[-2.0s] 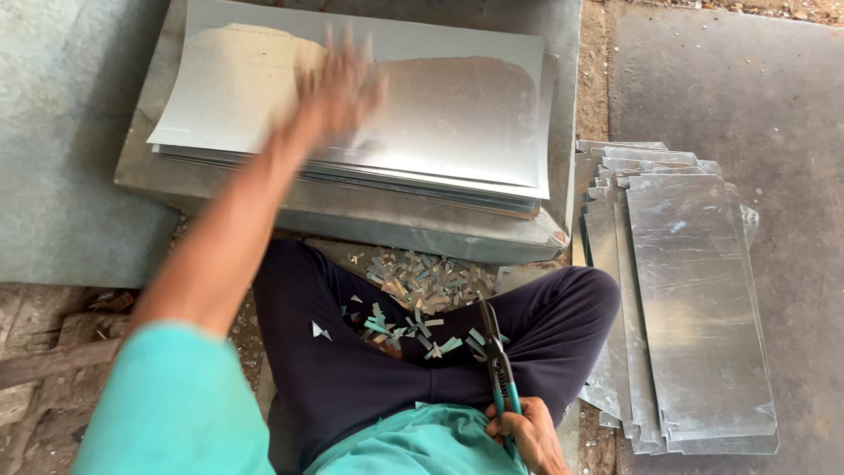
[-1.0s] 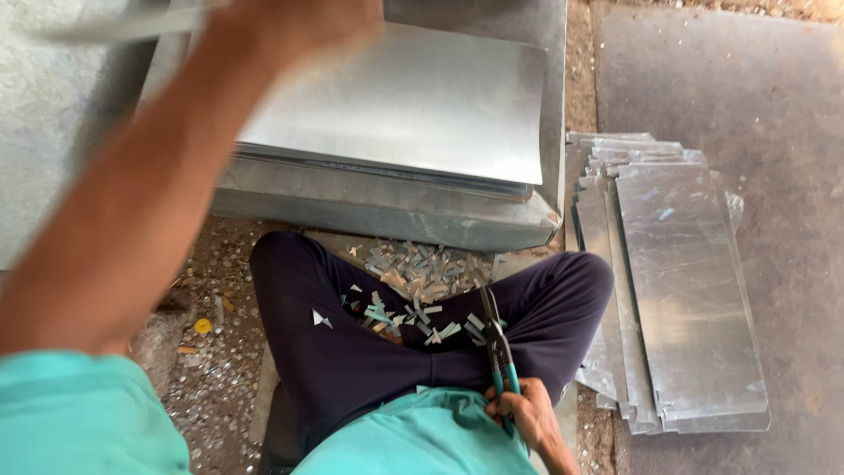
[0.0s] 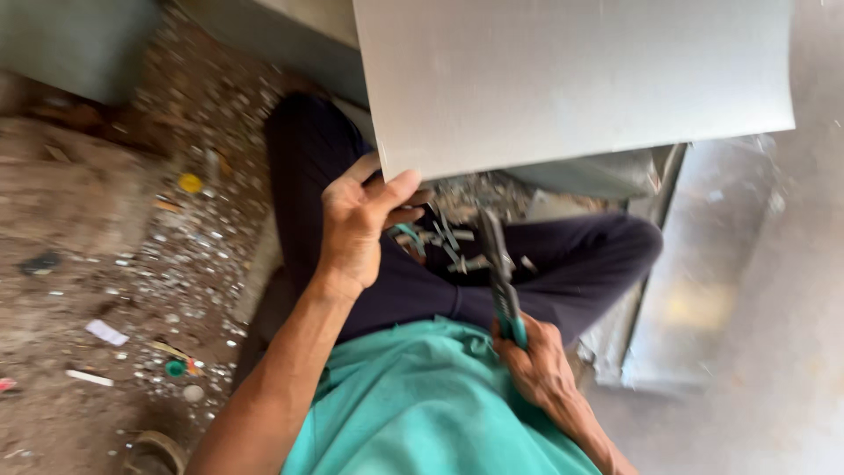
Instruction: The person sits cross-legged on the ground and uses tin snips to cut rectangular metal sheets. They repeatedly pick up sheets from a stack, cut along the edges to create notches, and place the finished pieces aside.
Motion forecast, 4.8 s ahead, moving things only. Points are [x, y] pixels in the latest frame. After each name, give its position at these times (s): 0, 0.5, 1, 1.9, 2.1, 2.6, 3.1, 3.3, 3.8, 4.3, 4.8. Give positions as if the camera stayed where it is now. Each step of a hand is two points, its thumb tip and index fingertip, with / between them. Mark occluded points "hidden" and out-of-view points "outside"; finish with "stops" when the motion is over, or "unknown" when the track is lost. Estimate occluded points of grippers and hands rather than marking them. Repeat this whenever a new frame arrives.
tin snips with teal handles: [502, 284] [455, 252] [467, 258] [545, 308] [547, 308] [543, 307] [552, 326] [553, 320] [577, 321] [547, 300] [530, 306]
rectangular metal sheet: [574, 66] [526, 104] [509, 125] [468, 180] [468, 186] [476, 185] [444, 164] [444, 158] [514, 174] [484, 194] [448, 164]
left hand: [399, 176]/[405, 164] [406, 177]/[408, 150] [417, 168]/[418, 173] [554, 241]/[552, 234] [553, 242]/[552, 235] [557, 235]/[556, 228] [546, 226]/[534, 227] [542, 231]/[532, 224] [551, 219]/[553, 219] [562, 242]/[556, 238] [451, 195]/[444, 200]
right hand: [508, 346]/[498, 338] [460, 332]/[437, 302] [480, 324]/[468, 320] [519, 378]/[514, 323] [524, 374]/[518, 318] [533, 361]/[525, 350] [537, 382]/[531, 378] [536, 377]/[526, 374] [546, 388]/[531, 348] [520, 358]/[509, 343] [572, 391]/[533, 345]

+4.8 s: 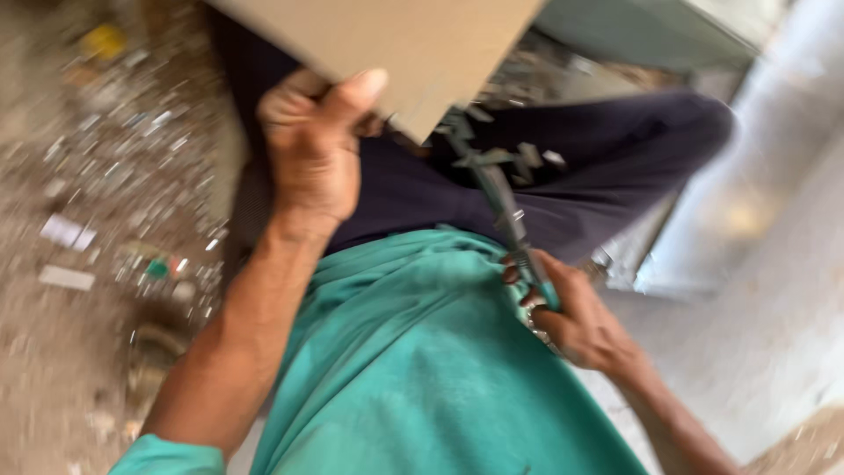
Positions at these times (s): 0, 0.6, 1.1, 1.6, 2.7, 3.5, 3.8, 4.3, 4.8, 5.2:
tin snips with teal handles: [506, 222] [474, 190] [505, 235] [501, 242] [455, 226] [475, 187] [452, 145] [446, 98] [501, 186] [513, 220]
rectangular metal sheet: [396, 40] [384, 39] [397, 59] [432, 42] outside outside outside outside outside outside
left hand: [402, 94]/[392, 101] [360, 145]/[334, 96] [467, 174]/[454, 166] [357, 73]/[352, 59] outside outside outside outside outside [542, 52]/[548, 96]
right hand: [543, 317]/[506, 265] [528, 273]/[496, 244] [508, 297]/[499, 278] [506, 296]/[498, 264] [474, 285]/[474, 283] [497, 254]/[488, 249] [491, 231]/[459, 198] [499, 158]/[496, 164] [533, 258]/[530, 257] [517, 283]/[507, 283]

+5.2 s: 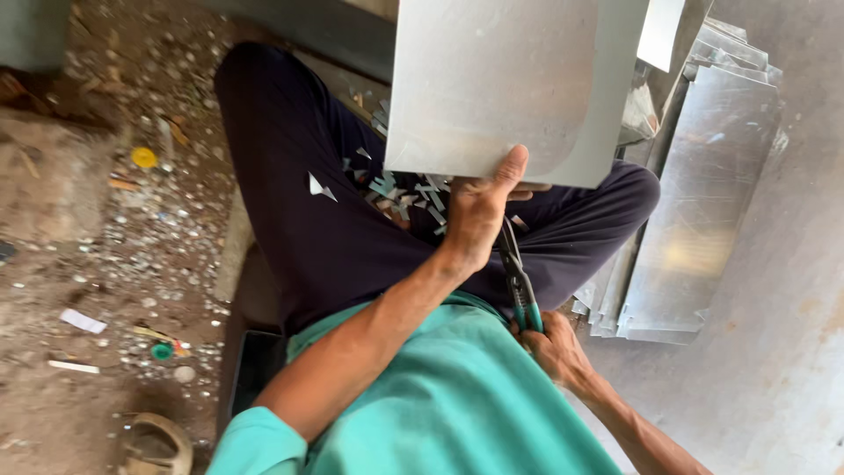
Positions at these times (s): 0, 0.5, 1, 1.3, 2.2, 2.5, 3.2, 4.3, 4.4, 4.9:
tin snips with teal handles: [518, 280] [486, 235] [497, 249] [494, 247] [549, 282] [543, 262] [525, 296] [478, 251] [478, 250] [480, 242]
rectangular metal sheet: [512, 73] [533, 119] [543, 145] [520, 158] [495, 143] [485, 138] [496, 144] [481, 151] [480, 150] [485, 145]
left hand: [516, 152]/[526, 180] [434, 150]/[441, 145] [484, 176]/[484, 172] [488, 180]/[484, 178] [565, 190]/[560, 187] [563, 193]/[558, 187] [459, 178]/[448, 141] [437, 208]/[404, 180] [437, 211]/[406, 184] [451, 212]/[430, 164]
right hand: [528, 338]/[518, 339] [504, 309]/[479, 279] [492, 319]/[476, 289] [492, 317]/[479, 292] [522, 346]/[509, 311] [520, 330]/[509, 310] [551, 372]/[515, 334] [508, 305]/[497, 300] [504, 305]/[498, 301] [514, 296]/[505, 292]

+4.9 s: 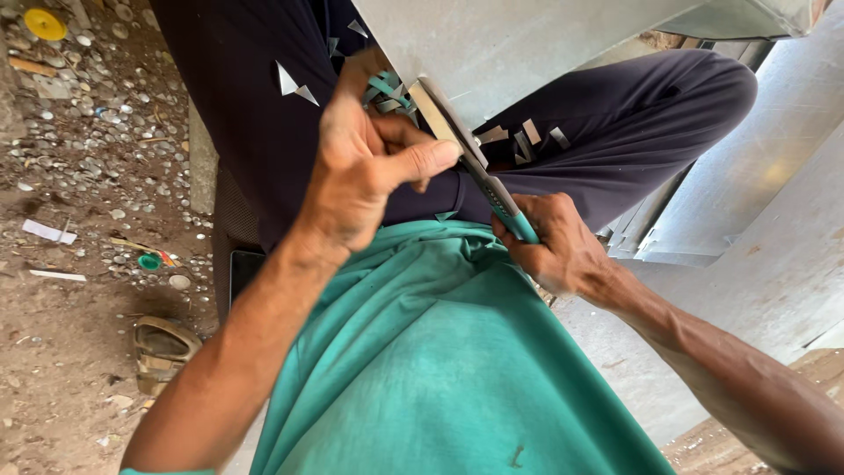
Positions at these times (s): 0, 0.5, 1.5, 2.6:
tin snips with teal handles: [484, 175] [502, 186] [502, 175] [570, 189]
rectangular metal sheet: [501, 42] outside hidden hidden
left hand: [447, 152]/[417, 71] [551, 103]/[485, 25] [516, 112]/[471, 51] outside
right hand: [522, 246]/[512, 240] [523, 268]/[514, 258] [491, 245]/[476, 235] [528, 237]/[521, 221]

